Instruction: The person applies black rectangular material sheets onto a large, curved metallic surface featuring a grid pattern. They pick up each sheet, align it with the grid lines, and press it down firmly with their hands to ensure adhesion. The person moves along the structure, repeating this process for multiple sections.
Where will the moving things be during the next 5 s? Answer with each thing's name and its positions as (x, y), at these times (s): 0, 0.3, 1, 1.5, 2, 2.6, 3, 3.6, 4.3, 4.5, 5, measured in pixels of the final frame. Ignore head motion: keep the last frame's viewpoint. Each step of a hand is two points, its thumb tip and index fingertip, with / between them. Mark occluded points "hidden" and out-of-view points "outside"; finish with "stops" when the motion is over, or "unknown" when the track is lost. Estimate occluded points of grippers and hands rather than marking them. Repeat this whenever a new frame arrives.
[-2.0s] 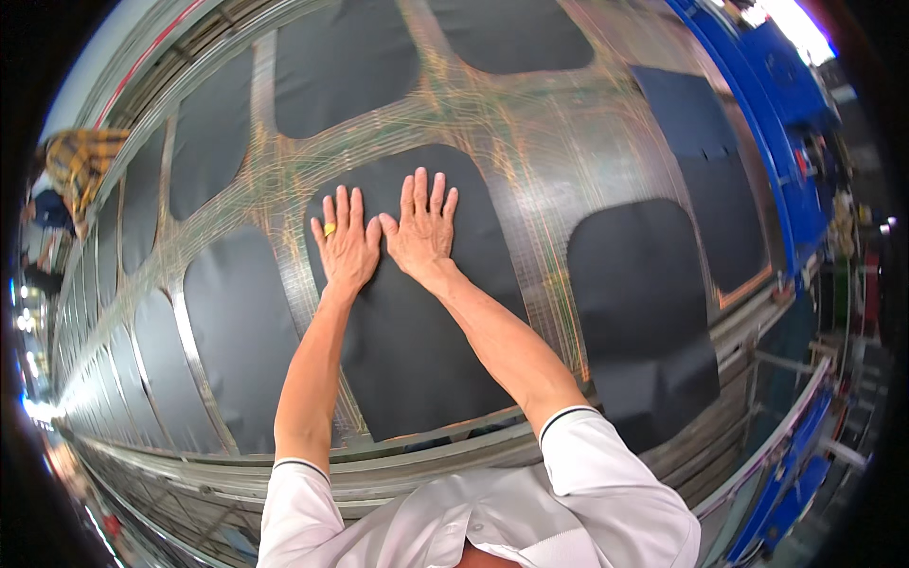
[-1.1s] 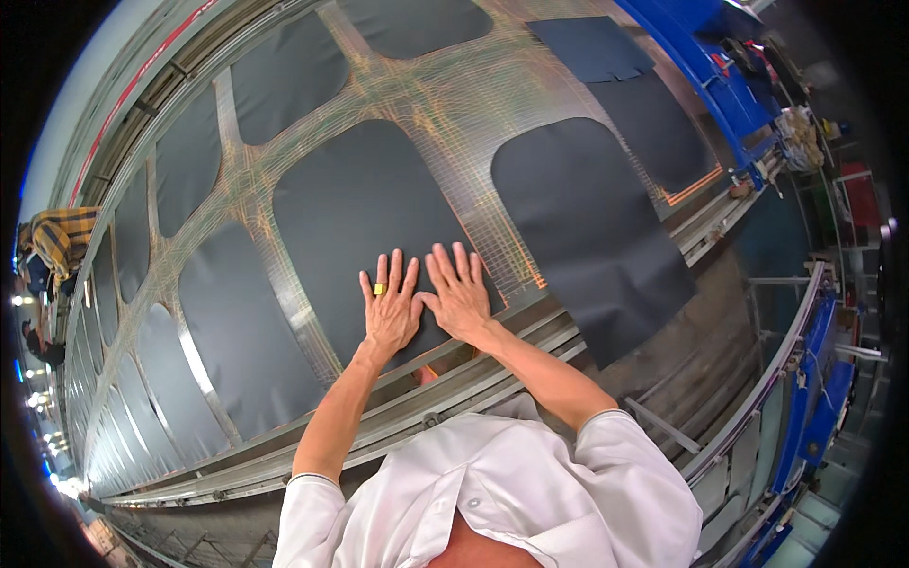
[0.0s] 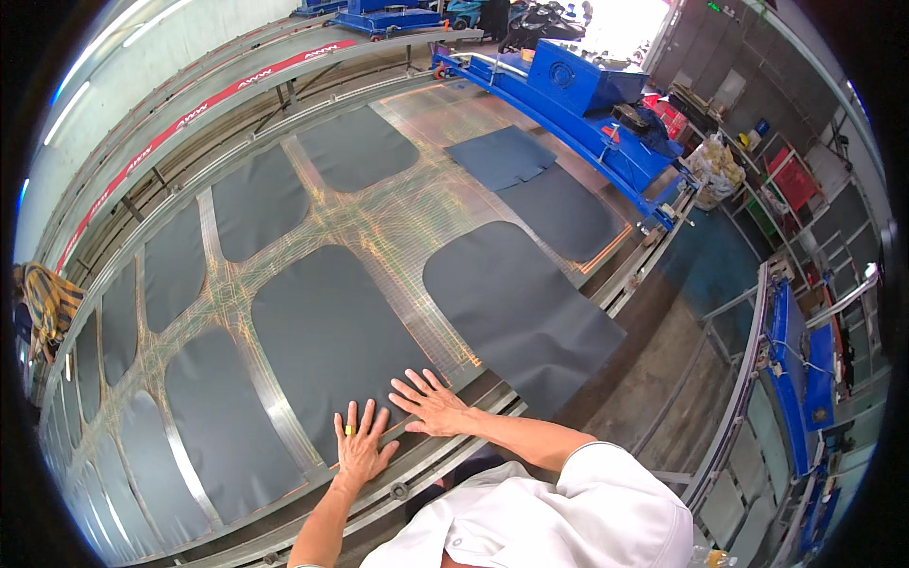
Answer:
black sheet with rounded corners: (520, 314) (520, 314) (511, 317) (513, 320) (534, 291) (493, 220) (407, 116) (446, 219) (449, 268) stops
left hand: (398, 446)/(385, 410) (407, 442)/(381, 398) (514, 414)/(503, 421) (522, 396)/(521, 410) (503, 337)/(500, 358) (412, 217)/(421, 219) (328, 30)/(348, 35) (414, 274)/(412, 284) (441, 346)/(444, 356) (445, 349)/(448, 359) (449, 356)/(452, 365)
right hand: (408, 429)/(392, 395) (421, 437)/(403, 407) (601, 321)/(609, 309) (604, 323)/(606, 327) (623, 248)/(623, 253) (576, 134)/(576, 143) (542, 5)/(534, 8) (528, 196)/(528, 198) (541, 274)/(542, 276) (545, 278)/(547, 282) (550, 284)/(552, 287)

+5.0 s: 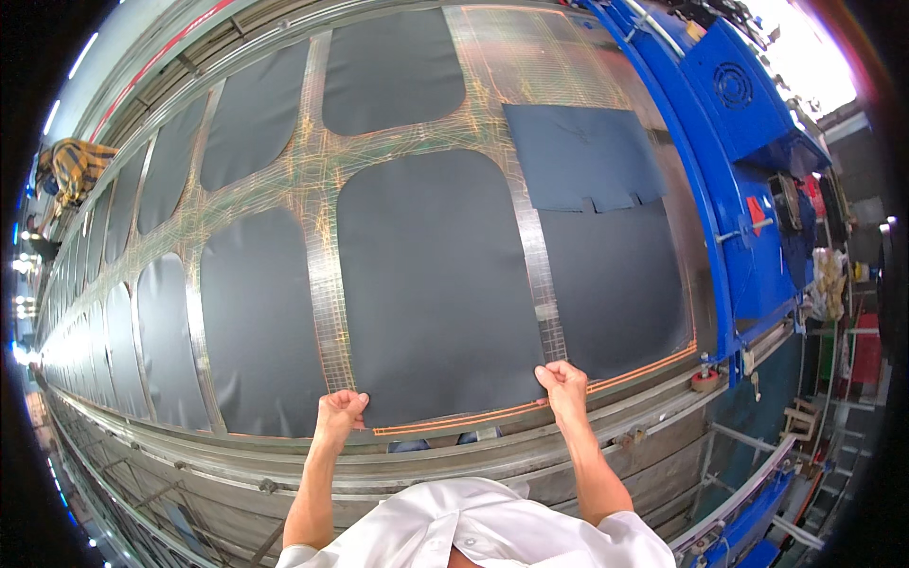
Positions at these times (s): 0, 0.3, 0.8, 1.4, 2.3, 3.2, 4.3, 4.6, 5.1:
black sheet with rounded corners: (436, 283) (437, 285) (438, 286) (441, 290) (445, 295) (445, 296) (447, 298) (447, 296) (439, 297)
left hand: (365, 395)/(363, 406) (367, 399)/(368, 408) (370, 403)/(371, 413) (372, 411)/(371, 421) (372, 420)/(369, 430) stops
right hand: (538, 368)/(540, 372) (540, 372)/(542, 379) (541, 378)/(542, 385) (545, 387)/(549, 392) (547, 397)/(555, 403) (547, 399)/(556, 405) (548, 402)/(557, 406) (550, 400)/(557, 405) (552, 394)/(564, 402)

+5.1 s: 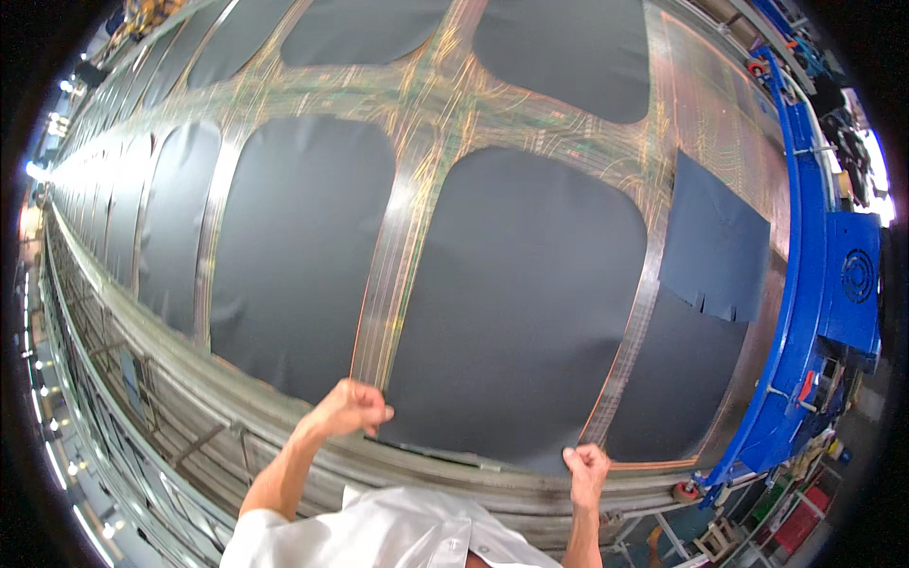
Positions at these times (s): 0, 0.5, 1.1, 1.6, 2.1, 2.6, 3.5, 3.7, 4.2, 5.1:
black sheet with rounded corners: (511, 305) (515, 313) (519, 324) (519, 319) (517, 323) (522, 318) (518, 311) stops
left hand: (390, 413)/(379, 420) (395, 395)/(383, 401) (386, 383)/(374, 391) (385, 384)/(375, 390) (389, 385)/(377, 393) (387, 390)/(376, 397) (388, 395)/(375, 403) (390, 396)/(377, 403) (393, 398)/(380, 405) (394, 404)/(383, 411)
right hand: (567, 450)/(574, 462) (570, 434)/(571, 440) (566, 430)/(562, 434) (567, 429)/(563, 432) (567, 431)/(563, 434) (593, 384)/(594, 383) (613, 312)/(613, 319) (614, 313)/(614, 319) (618, 318)/(616, 323) (598, 382)/(606, 376)

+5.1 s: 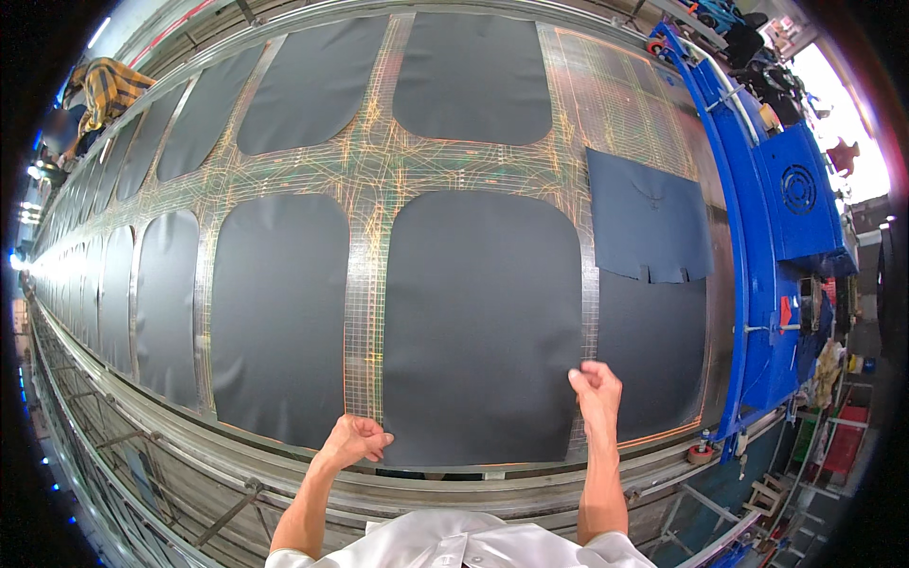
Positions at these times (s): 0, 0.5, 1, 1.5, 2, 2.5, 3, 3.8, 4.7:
left hand: (390, 436)/(382, 445) (389, 438)/(378, 448) (387, 442)/(378, 452) (388, 445)/(379, 452) (388, 444)/(380, 452) (393, 438)/(384, 446) (389, 429)/(379, 437) (380, 426)/(371, 435) (496, 406)/(502, 359)
right hand: (571, 374)/(579, 368) (560, 443)/(564, 445) (559, 447)/(563, 449) (562, 449)/(564, 450) (562, 450)/(566, 450) (569, 443)/(570, 446) (562, 431)/(562, 433) (553, 432)/(554, 436) (472, 365)/(458, 334)

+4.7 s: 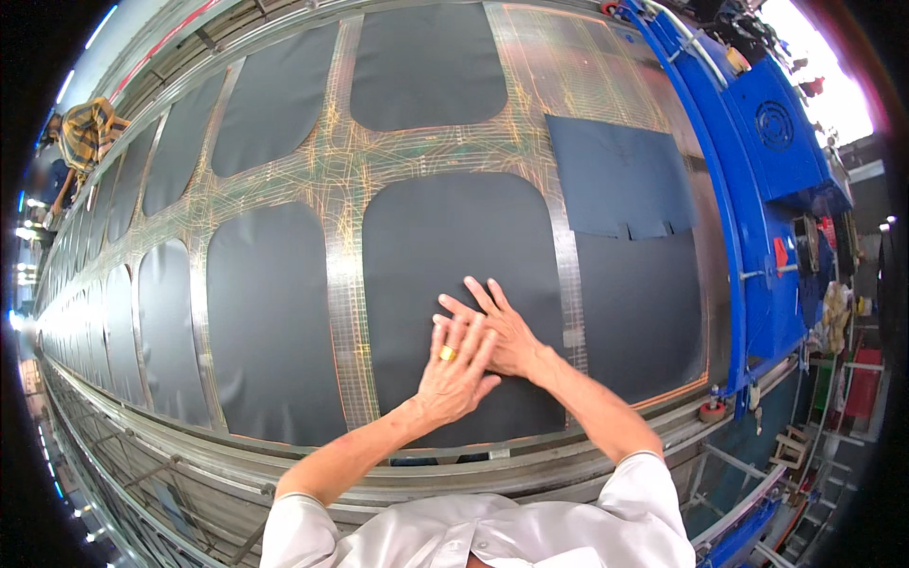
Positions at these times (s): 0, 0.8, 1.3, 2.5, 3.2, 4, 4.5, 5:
left hand: (490, 383)/(489, 335) (446, 228)/(426, 189) (446, 288)/(441, 246) (463, 415)/(481, 378) (424, 467)/(441, 442) (497, 382)/(496, 333) (482, 435)/(483, 385) (479, 434)/(480, 389)
right hand: (461, 344)/(443, 315) (464, 239)/(462, 204) (464, 301)/(455, 263) (439, 245)/(434, 206) (386, 292)/(376, 254) (532, 283)/(547, 247) (515, 393)/(543, 359) (491, 388)/(505, 351)

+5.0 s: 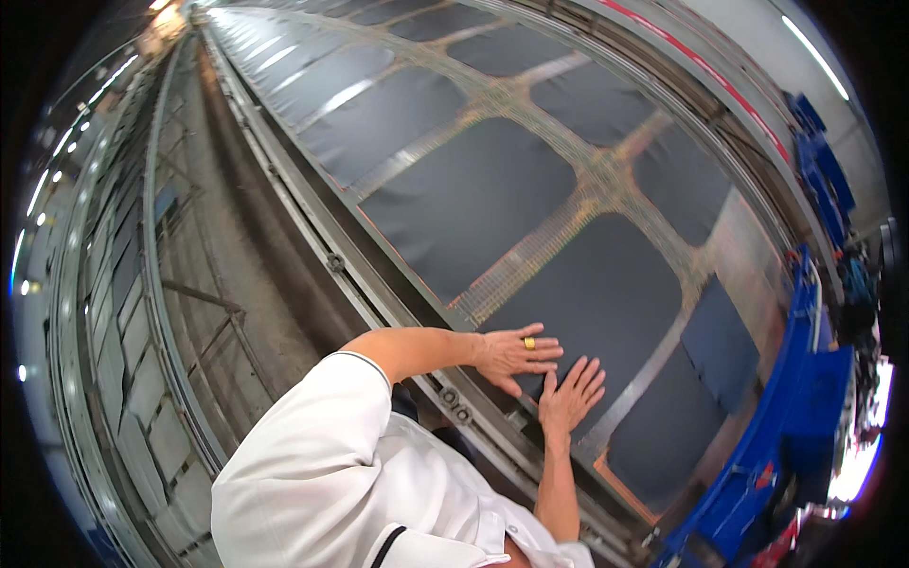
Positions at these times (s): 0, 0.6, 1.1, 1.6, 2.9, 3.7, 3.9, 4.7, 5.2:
left hand: (515, 393)/(553, 363) (327, 357)/(331, 339) (285, 464)/(284, 471) (288, 410)/(289, 414) (285, 346)/(286, 350) (284, 398)/(287, 405) (253, 347)/(257, 353) (211, 289)/(214, 296) (203, 234)/(204, 241)
right hand: (551, 374)/(584, 358) (511, 281)/(540, 262) (383, 231)/(397, 202) (347, 225)/(363, 198) (521, 373)/(563, 398) (375, 262)/(390, 221) (381, 255)/(399, 221) (268, 140)/(277, 121) (267, 106)/(275, 106)

